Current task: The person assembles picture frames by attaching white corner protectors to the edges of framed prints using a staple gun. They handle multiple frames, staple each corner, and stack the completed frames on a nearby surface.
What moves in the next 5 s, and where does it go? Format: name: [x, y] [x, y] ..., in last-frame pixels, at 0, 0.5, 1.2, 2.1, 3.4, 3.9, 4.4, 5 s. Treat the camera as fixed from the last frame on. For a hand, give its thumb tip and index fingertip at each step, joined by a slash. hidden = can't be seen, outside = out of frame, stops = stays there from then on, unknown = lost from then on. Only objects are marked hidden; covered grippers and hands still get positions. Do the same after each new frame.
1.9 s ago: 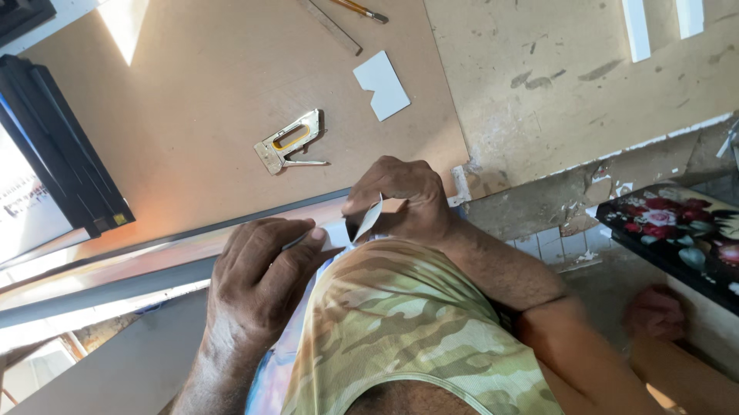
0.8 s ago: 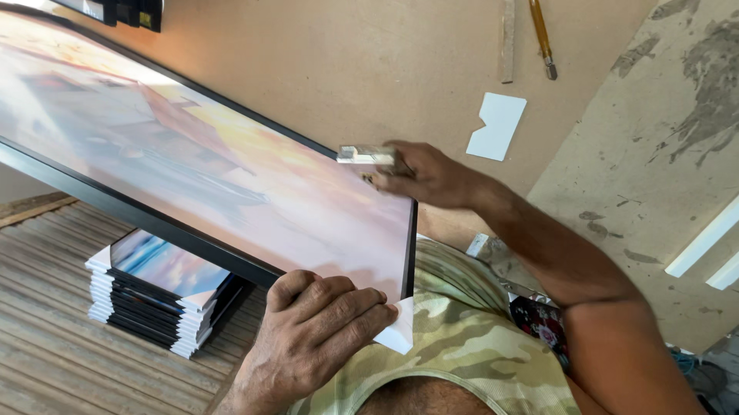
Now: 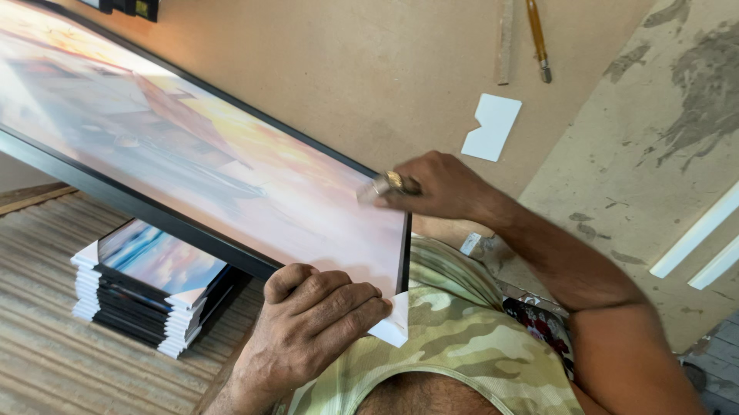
metal staple gun: [387, 187] [380, 116] [380, 116] [380, 116] [380, 116] [376, 115] [179, 217] [262, 175]
framed autumn house print: [196, 156] [214, 182] [171, 175] outside [54, 131] [70, 198] [79, 179] [75, 218]
white corner protector: [394, 322] [392, 326] [374, 314] outside hidden outside hidden hidden
white corner protector: [492, 127] [489, 124] [581, 269] [95, 172] [99, 210] [65, 253] [73, 258] [84, 262]
left hand: [367, 320]/[383, 298] [373, 318]/[388, 299] outside outside [26, 206]/[2, 169] [19, 244]/[46, 232] [28, 245]/[60, 235] [40, 252]/[67, 238]
right hand: [382, 207]/[409, 201] [470, 164]/[492, 129] [536, 331]/[559, 325] outside/[6, 194] [70, 168]/[95, 195] [327, 150]/[344, 117] [26, 222]/[101, 229] [157, 178]/[200, 190]

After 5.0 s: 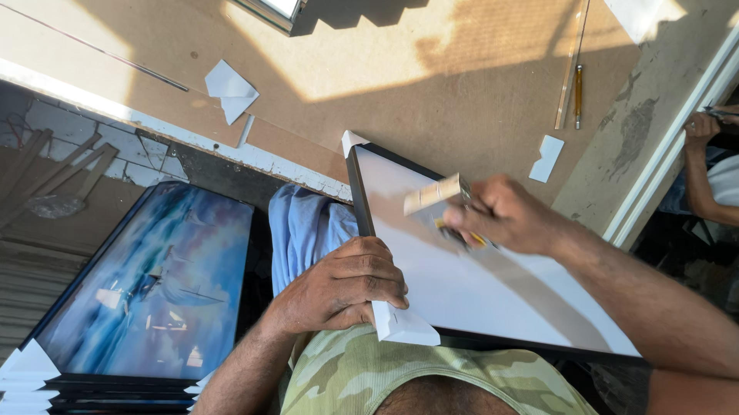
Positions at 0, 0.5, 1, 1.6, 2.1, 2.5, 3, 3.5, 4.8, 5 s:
metal staple gun: [445, 205] [468, 124] [468, 124] [468, 124] hidden hidden hidden hidden hidden hidden
framed autumn house print: [473, 271] [559, 272] [614, 323] [590, 389] outside [593, 413] [567, 379] [556, 389] hidden hidden
stack of black-framed prints: hidden hidden [502, 372] [502, 372] [502, 372] [502, 372] [502, 372] [502, 372] [519, 326] [523, 322]
white corner protector: [402, 326] [402, 286] [516, 363] [579, 405] outside hidden hidden hidden hidden hidden
left hand: [383, 326]/[402, 302] [400, 283]/[409, 269] [516, 228]/[512, 213] [612, 371]/[626, 363] outside outside [589, 333]/[589, 324] [621, 353]/[618, 343] [584, 393]/[577, 380] [582, 380]/[579, 371]
right hand: [452, 219]/[453, 226] [523, 217]/[494, 207] [649, 378]/[665, 383] outside outside outside [558, 395]/[554, 399] [543, 401]/[542, 408] [547, 411]/[548, 391] [553, 399]/[557, 391]

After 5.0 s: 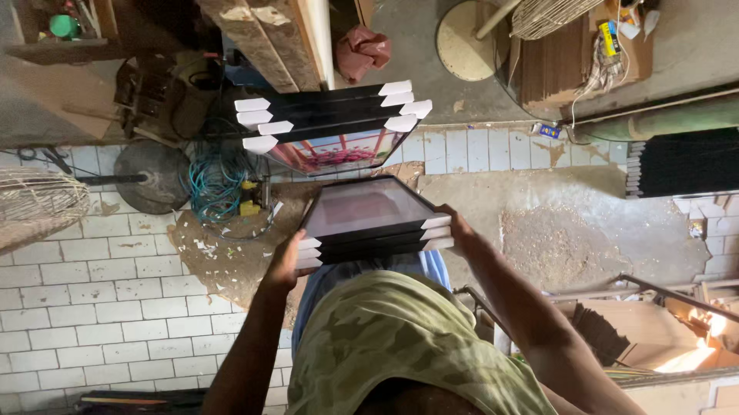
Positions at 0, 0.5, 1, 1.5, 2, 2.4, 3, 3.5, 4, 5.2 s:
stack of black-framed prints: [369, 234] [357, 232] [348, 214] [331, 136] [340, 195] [344, 217] [326, 172] [325, 137] [331, 201] [298, 131]
left hand: [301, 229]/[315, 240] [279, 234]/[291, 240] [261, 205]/[276, 221] [251, 121]/[250, 124] [231, 168]/[278, 176] [274, 176]/[288, 192] [254, 139]/[270, 150] [235, 108]/[259, 124] [247, 130]/[266, 159] [202, 44]/[236, 72]
right hand: [434, 199]/[423, 212] [412, 210]/[402, 213] [388, 173]/[377, 186] [432, 99]/[427, 93] [429, 138]/[404, 154] [404, 177]/[392, 191] [401, 97]/[372, 108] [402, 76]/[373, 85] [403, 147]/[386, 171] [390, 87]/[363, 110]

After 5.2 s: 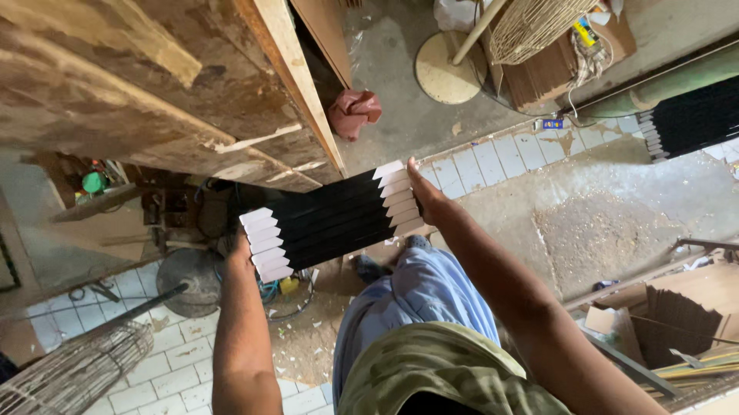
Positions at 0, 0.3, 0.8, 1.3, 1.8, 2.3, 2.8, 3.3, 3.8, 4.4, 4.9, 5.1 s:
stack of black-framed prints: [331, 221] [333, 218] [329, 214] [332, 215] [334, 209] [335, 207] [333, 205] [336, 205] [451, 230] stops
left hand: [239, 189]/[271, 199] [231, 221]/[266, 228] [304, 278]/[264, 264] [298, 279]/[262, 269] [295, 265]/[273, 263] [288, 255]/[264, 260] [286, 269]/[275, 269] [292, 275]/[281, 269] [303, 291]/[247, 269] [435, 322]/[371, 293] [579, 240]/[555, 208] [622, 197]/[602, 174]
right hand: [408, 159]/[387, 184] [415, 168]/[408, 173] [406, 250]/[421, 216] [402, 242]/[396, 214] [406, 228]/[406, 207] [409, 247]/[432, 198] [407, 229]/[412, 219] [408, 235]/[410, 222] [423, 245]/[429, 216] [543, 264]/[561, 233] outside outside

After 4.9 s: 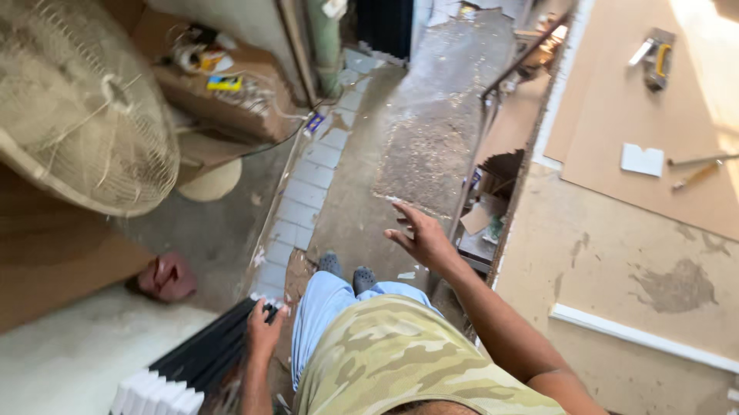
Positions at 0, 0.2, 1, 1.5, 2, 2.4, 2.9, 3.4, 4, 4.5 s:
white corner protector: [642, 160] [642, 160] [642, 160] [642, 160] [642, 160] [642, 160] [642, 160] [642, 160] [642, 160] [651, 146]
left hand: [289, 302]/[264, 289] [296, 234]/[277, 224] outside outside outside outside outside outside outside outside
right hand: [387, 234]/[395, 201] [436, 195]/[446, 175] [603, 84]/[606, 97] [664, 36]/[670, 52] outside [726, 11]/[702, 31] outside outside/[725, 3] [675, 107]/[702, 122] [685, 137]/[685, 135]

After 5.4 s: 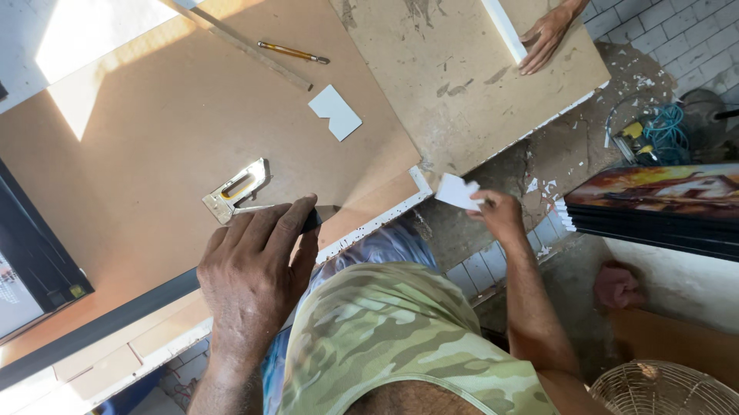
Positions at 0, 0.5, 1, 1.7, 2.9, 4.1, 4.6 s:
metal staple gun: [237, 190] [237, 190] [237, 190] [237, 190] [237, 185] [326, 223] [255, 182]
framed Kaaba and mosque print: [139, 311] [157, 321] [117, 321] [156, 256] [55, 223] [61, 262] [105, 244]
white corner protector: [335, 112] [336, 119] [321, 110] [317, 183] [261, 143] [244, 195] [251, 185]
left hand: [313, 224]/[307, 197] [316, 230]/[311, 203] [316, 233]/[304, 208] [300, 212]/[269, 180] [306, 244]/[298, 213] [321, 264]/[308, 242] [324, 271]/[303, 237]
right hand: [476, 200]/[467, 191] [355, 141]/[345, 112] [356, 101]/[359, 98] [321, 207]/[326, 189] [248, 219]/[227, 187] [326, 209]/[338, 205] [306, 173]/[288, 139]

